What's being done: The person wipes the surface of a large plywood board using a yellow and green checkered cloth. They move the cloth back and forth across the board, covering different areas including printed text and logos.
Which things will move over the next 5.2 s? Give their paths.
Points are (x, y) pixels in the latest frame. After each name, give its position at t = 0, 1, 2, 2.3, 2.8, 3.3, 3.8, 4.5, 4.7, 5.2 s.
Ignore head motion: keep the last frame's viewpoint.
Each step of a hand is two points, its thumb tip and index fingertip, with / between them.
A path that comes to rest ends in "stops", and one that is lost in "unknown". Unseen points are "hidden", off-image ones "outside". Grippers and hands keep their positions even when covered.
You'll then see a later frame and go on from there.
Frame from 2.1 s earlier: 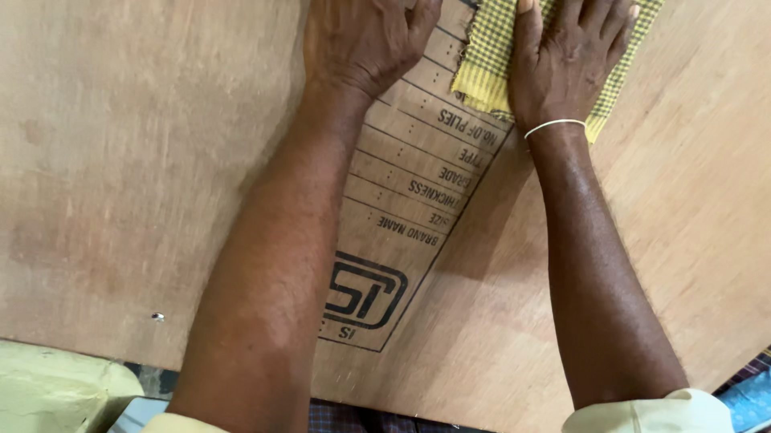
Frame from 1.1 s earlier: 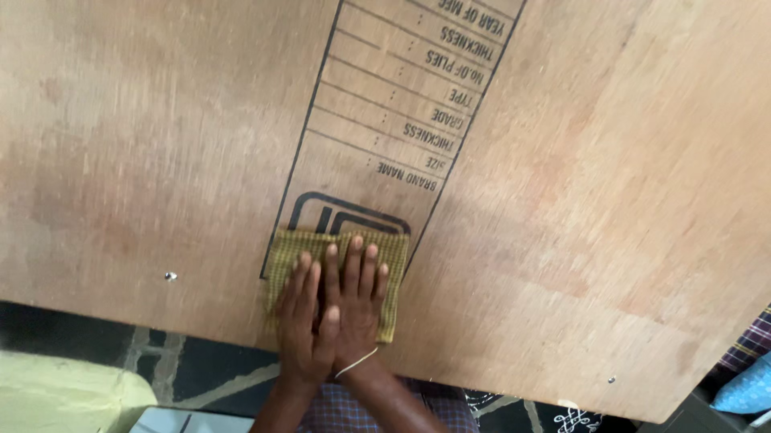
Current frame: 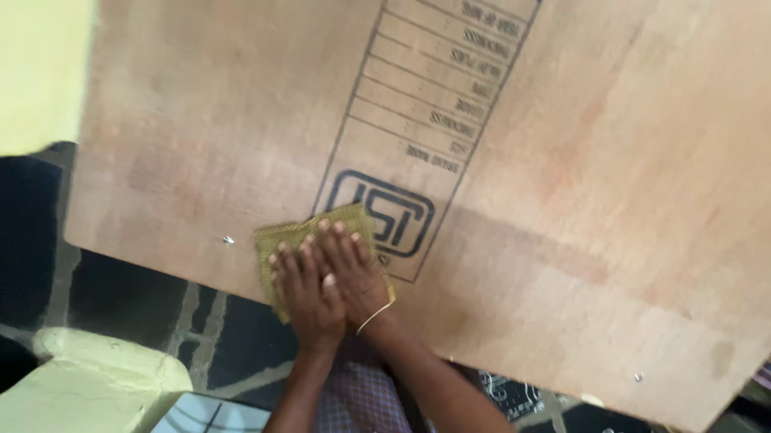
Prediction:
yellow and green checkered cloth: (323, 265) (411, 256) (475, 321) (600, 329) (555, 288) (568, 185) (531, 137) (654, 156) (634, 123) (672, 146)
left hand: (328, 277)/(302, 244) (420, 269)/(399, 232) (487, 343)/(470, 306) (609, 349)/(614, 308) (557, 304)/(558, 267) (562, 197)/(560, 161) (561, 142)/(537, 100) (692, 166)/(672, 118) (664, 134)/(637, 90) unknown
right hand: (319, 283)/(314, 237) (406, 266)/(409, 227) (466, 336)/(479, 303) (582, 328)/(619, 308) (542, 296)/(563, 262) (555, 193)/(574, 156) (522, 153)/(534, 104) (633, 159)/(671, 120) (613, 141)/(635, 91) unknown

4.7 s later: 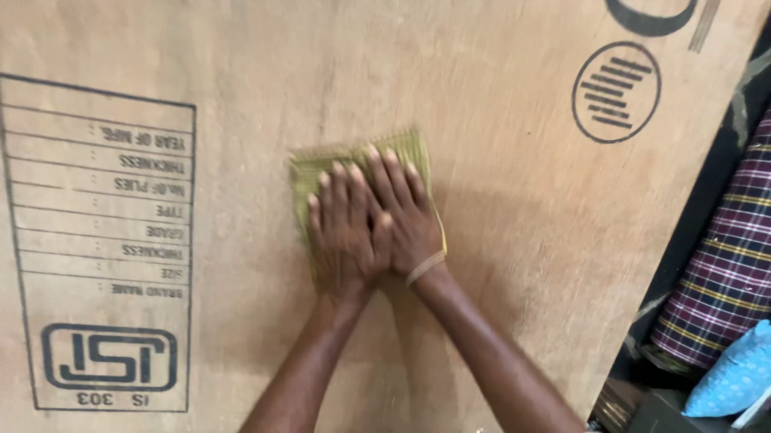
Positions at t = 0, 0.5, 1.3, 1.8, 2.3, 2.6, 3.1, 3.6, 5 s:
yellow and green checkered cloth: (366, 204) (417, 217) (489, 235) (522, 108) (601, 125) (576, 193) (487, 372) (537, 266) (426, 381)

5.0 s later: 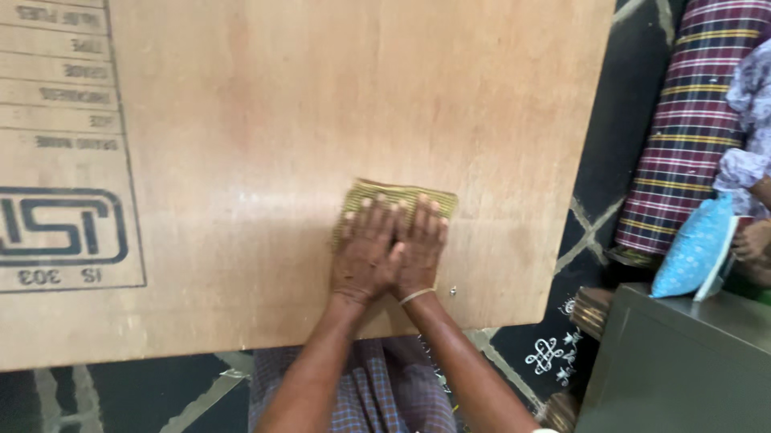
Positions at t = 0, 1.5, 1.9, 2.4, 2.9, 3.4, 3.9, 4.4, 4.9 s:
yellow and green checkered cloth: (392, 236) (503, 277) (511, 206) (532, 123) (542, 114) (519, 272) (549, 133) (562, 54) outside
left hand: (399, 248)/(390, 205) (508, 289)/(498, 255) (523, 219)/(512, 179) (548, 137)/(533, 93) (553, 121)/(539, 78) (527, 282)/(505, 253) (567, 142)/(546, 103) (582, 61)/(560, 20) (595, 3)/outside
right hand: (386, 237)/(403, 203) (495, 282)/(507, 250) (503, 211)/(513, 177) (525, 133)/(540, 93) (521, 124)/(548, 75) (516, 283)/(517, 247) (538, 142)/(550, 102) (549, 70)/(565, 20) (561, 19)/outside

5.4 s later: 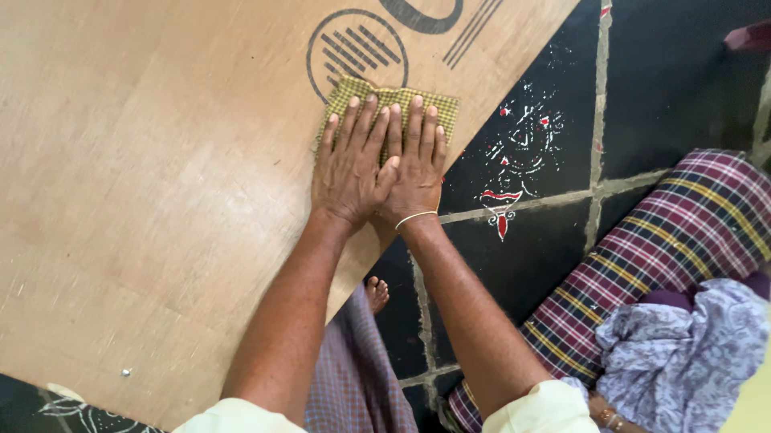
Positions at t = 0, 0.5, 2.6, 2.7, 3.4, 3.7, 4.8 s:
yellow and green checkered cloth: (384, 142) (409, 94) outside outside (329, 179) (329, 186) outside
left hand: (395, 163)/(383, 108) (419, 107)/(412, 50) outside outside (335, 189)/(313, 150) (335, 196)/(308, 164) unknown
right hand: (376, 158)/(399, 105) (414, 110)/(431, 58) outside outside (333, 194)/(330, 143) (335, 205)/(328, 161) outside

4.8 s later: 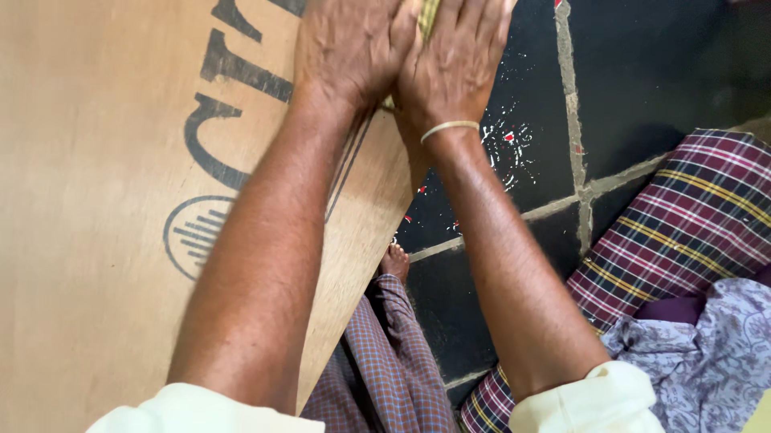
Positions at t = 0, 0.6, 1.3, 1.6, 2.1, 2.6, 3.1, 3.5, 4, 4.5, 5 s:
yellow and green checkered cloth: (410, 30) (333, 223) (254, 398) outside outside outside outside outside outside outside (190, 426)
right hand: (413, 24)/outside (331, 237)/(371, 199) (262, 410)/(259, 372) outside outside outside outside outside outside outside (201, 419)/(173, 389)

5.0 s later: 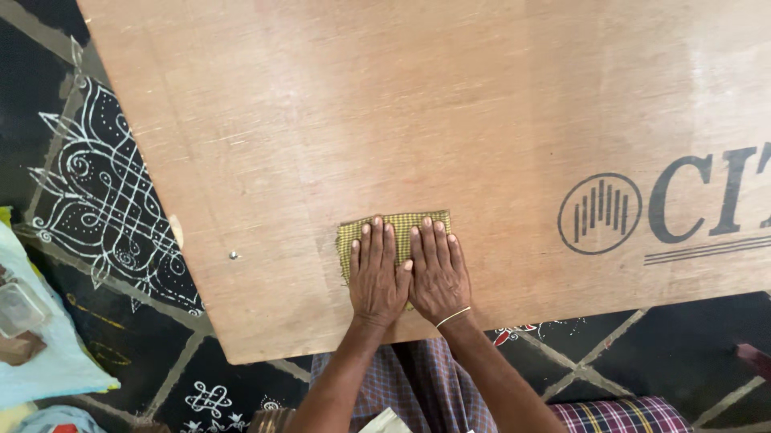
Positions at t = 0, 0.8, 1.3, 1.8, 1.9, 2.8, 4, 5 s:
yellow and green checkered cloth: (396, 260) (435, 186) (515, 253) (538, 273) (509, 277) (358, 251) (559, 213) outside
left hand: (409, 261)/(387, 226) (441, 183)/(426, 143) (527, 258)/(513, 219) (547, 274)/(543, 235) (520, 280)/(515, 241) (366, 250)/(333, 231) (565, 210)/(541, 178) outside
right hand: (409, 264)/(419, 228) (444, 188)/(461, 152) (530, 261)/(545, 228) (549, 274)/(572, 245) (523, 281)/(544, 250) (368, 257)/(361, 216) (576, 213)/(583, 173) outside

